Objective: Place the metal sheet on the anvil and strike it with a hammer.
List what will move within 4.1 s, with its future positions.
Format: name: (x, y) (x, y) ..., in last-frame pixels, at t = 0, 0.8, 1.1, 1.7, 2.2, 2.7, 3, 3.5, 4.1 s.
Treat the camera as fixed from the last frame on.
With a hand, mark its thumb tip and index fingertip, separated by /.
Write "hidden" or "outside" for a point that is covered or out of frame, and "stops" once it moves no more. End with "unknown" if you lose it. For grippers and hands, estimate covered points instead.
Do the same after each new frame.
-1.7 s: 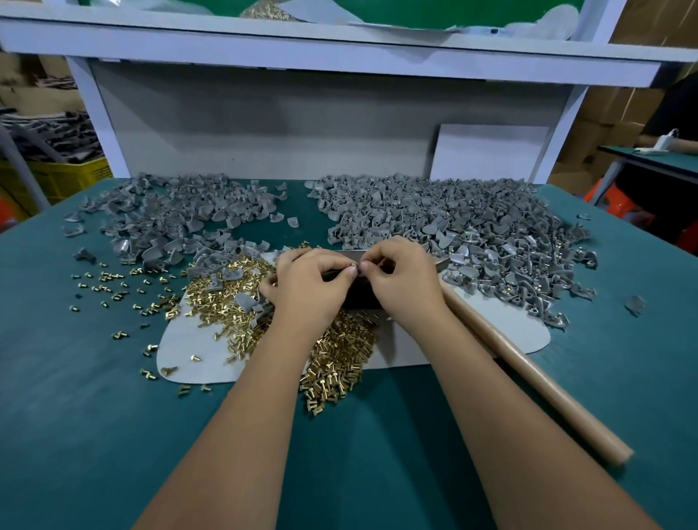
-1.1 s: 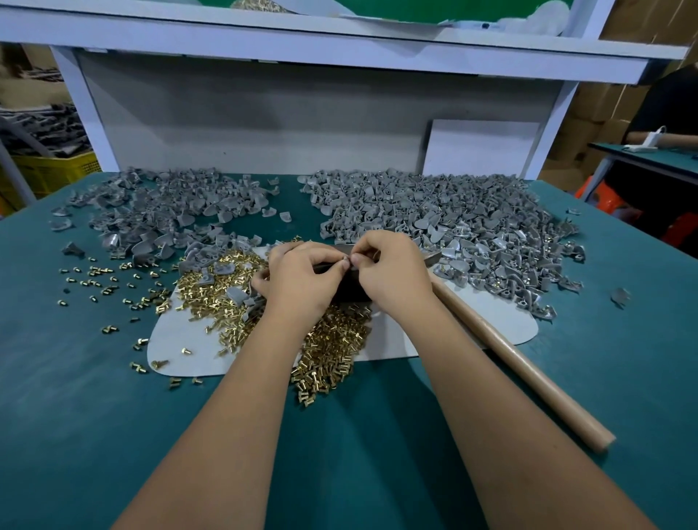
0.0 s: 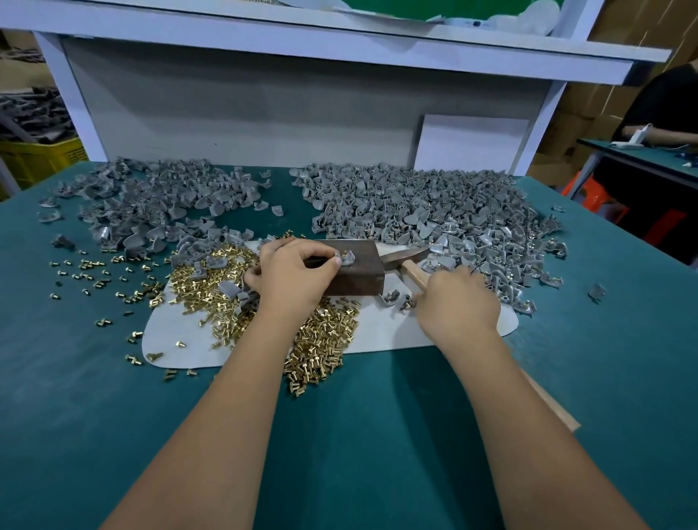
wooden-handled hammer: (474, 328) (454, 275) (455, 275) (447, 287) (449, 297) (453, 283) (460, 279) (473, 318) (474, 325)
right hand: (425, 294)/(439, 288) (401, 253)/(363, 199) (396, 248)/(361, 187) (406, 251)/(386, 182) (393, 262)/(367, 199) (405, 250)/(388, 178) (421, 239)/(401, 182) (438, 280)/(435, 271) (339, 241)/(338, 248)

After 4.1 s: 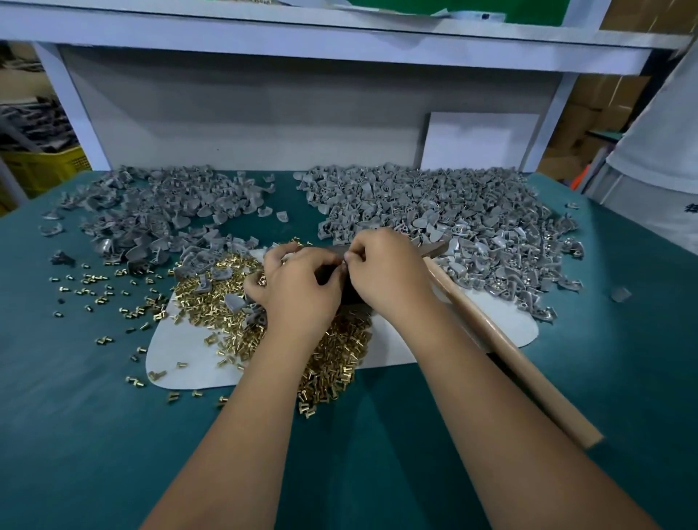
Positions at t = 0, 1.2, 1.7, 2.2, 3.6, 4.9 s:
wooden-handled hammer: (494, 338) (494, 338) (494, 338) (489, 332) (490, 306) (499, 339)
left hand: (336, 258)/(340, 255) (338, 256)/(343, 259) (339, 257)/(342, 258) (341, 260)/(343, 263) (343, 260)/(344, 266) (339, 258)/(344, 268)
right hand: (347, 249)/(347, 257) (359, 255)/(354, 262) (357, 255)/(354, 264) (447, 298)/(459, 296) (434, 259)/(412, 199) (457, 283)/(455, 285)

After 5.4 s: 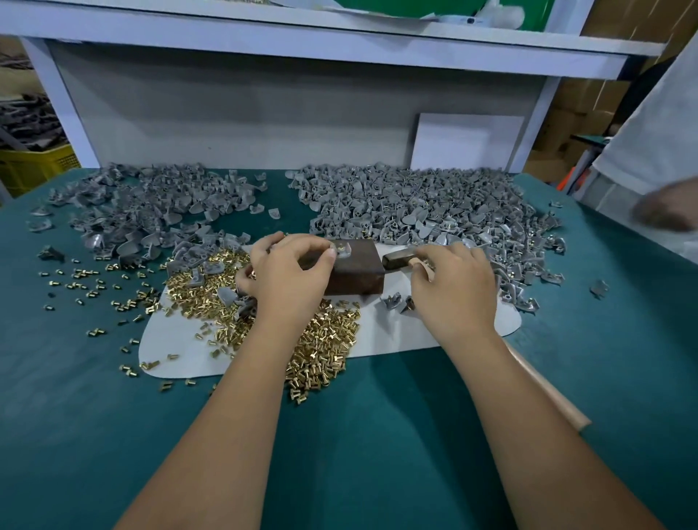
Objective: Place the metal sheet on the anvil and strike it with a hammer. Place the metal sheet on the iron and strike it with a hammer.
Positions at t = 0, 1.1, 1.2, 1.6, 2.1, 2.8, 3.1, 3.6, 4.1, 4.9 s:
small gray clip piece: hidden hidden hidden hidden (258, 257) (298, 224) (326, 250) (330, 251) stops
left hand: (332, 245)/(335, 251) (259, 280)/(275, 260) (246, 267)/(260, 245) (243, 254)/(271, 224) (254, 249)/(258, 243) (290, 216)/(293, 213) (320, 244)/(324, 241) (323, 247)/(326, 246) (324, 253)/(332, 249) (327, 254)/(329, 252)
right hand: (421, 260)/(416, 244) (312, 254)/(302, 248) (303, 273)/(296, 269) (242, 327)/(251, 306) (257, 321)/(250, 315) (315, 255)/(306, 253) (353, 244)/(346, 241) (356, 250)/(341, 230) (341, 254)/(312, 207) (336, 252)/(331, 252)

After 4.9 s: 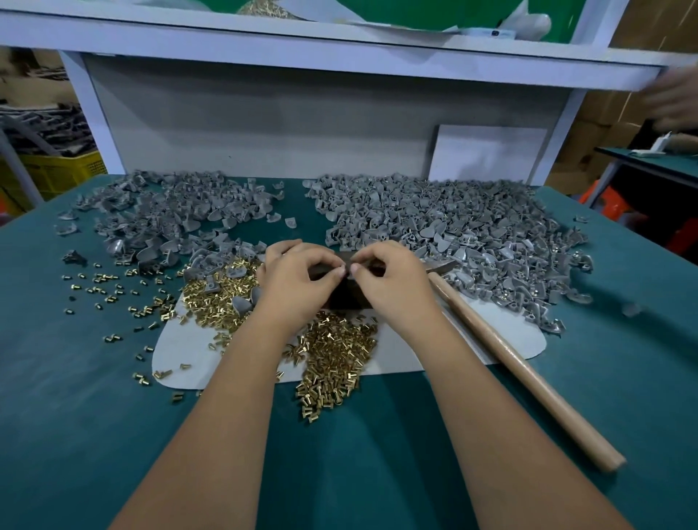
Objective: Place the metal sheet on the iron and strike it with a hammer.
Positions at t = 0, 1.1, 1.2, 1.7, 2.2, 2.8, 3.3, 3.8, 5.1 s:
right hand: (352, 265)/(347, 265) (351, 260)/(347, 265) (353, 263)/(350, 265) (356, 266)/(353, 268) (369, 250)/(355, 256) (353, 261)/(351, 268) (354, 264)/(351, 269) (360, 255)/(353, 243) (469, 315)/(466, 314)

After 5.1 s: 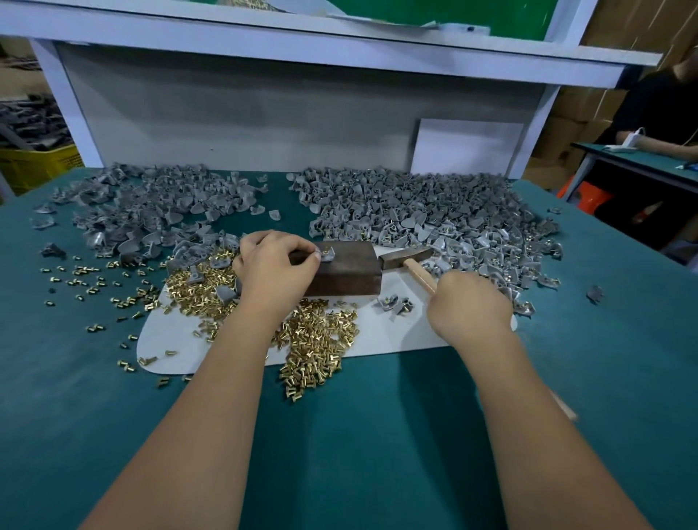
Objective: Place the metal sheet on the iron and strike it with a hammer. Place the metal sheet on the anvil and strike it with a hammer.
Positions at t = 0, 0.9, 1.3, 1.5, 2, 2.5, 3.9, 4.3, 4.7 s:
wooden-handled hammer: (474, 326) (451, 266) (444, 273) (433, 281) (433, 296) (475, 307) (466, 328) stops
left hand: (318, 249)/(316, 249) (319, 247)/(319, 251) (319, 248)/(320, 253) (319, 248)/(319, 252) (319, 247)/(320, 254) (318, 246)/(319, 256) (245, 233)/(259, 209) (215, 261)/(241, 234) (228, 238)/(250, 219)
right hand: (446, 299)/(443, 298) (404, 238)/(382, 188) (394, 249)/(376, 196) (394, 257)/(380, 201) (394, 269)/(375, 220) (447, 277)/(446, 255) (369, 218)/(392, 176) (251, 308)/(248, 294) (247, 307)/(244, 307)

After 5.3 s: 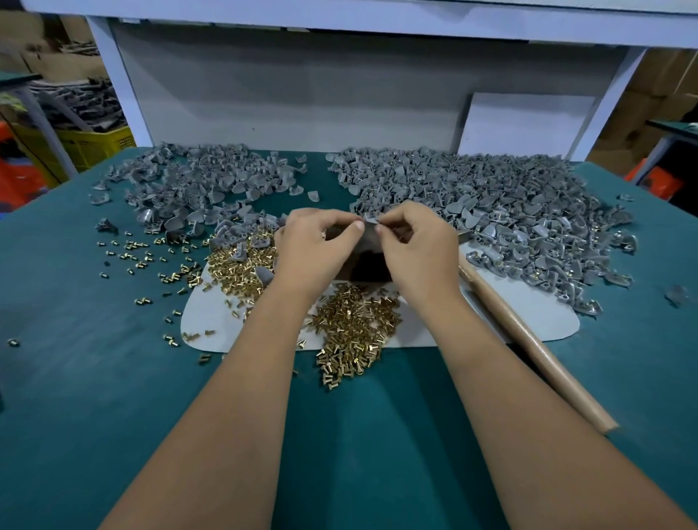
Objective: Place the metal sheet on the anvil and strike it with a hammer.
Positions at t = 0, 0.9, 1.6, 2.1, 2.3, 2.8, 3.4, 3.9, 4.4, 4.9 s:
small gray clip piece: (369, 224) hidden (359, 236) (367, 236) (367, 236) (374, 241) stops
left hand: (362, 221)/(367, 220) (344, 232)/(368, 210) (351, 233)/(358, 223) (364, 230)/(367, 215) (360, 225)/(363, 212) (363, 238)/(368, 239) (364, 235)/(368, 236) (363, 234)/(366, 236) (363, 234)/(369, 235) (367, 235)/(367, 240)
right hand: (380, 228)/(377, 226) (372, 257)/(356, 267) (363, 290)/(350, 287) (386, 234)/(376, 217) (390, 222)/(382, 210) (382, 226)/(378, 225) (372, 232)/(372, 237) stops

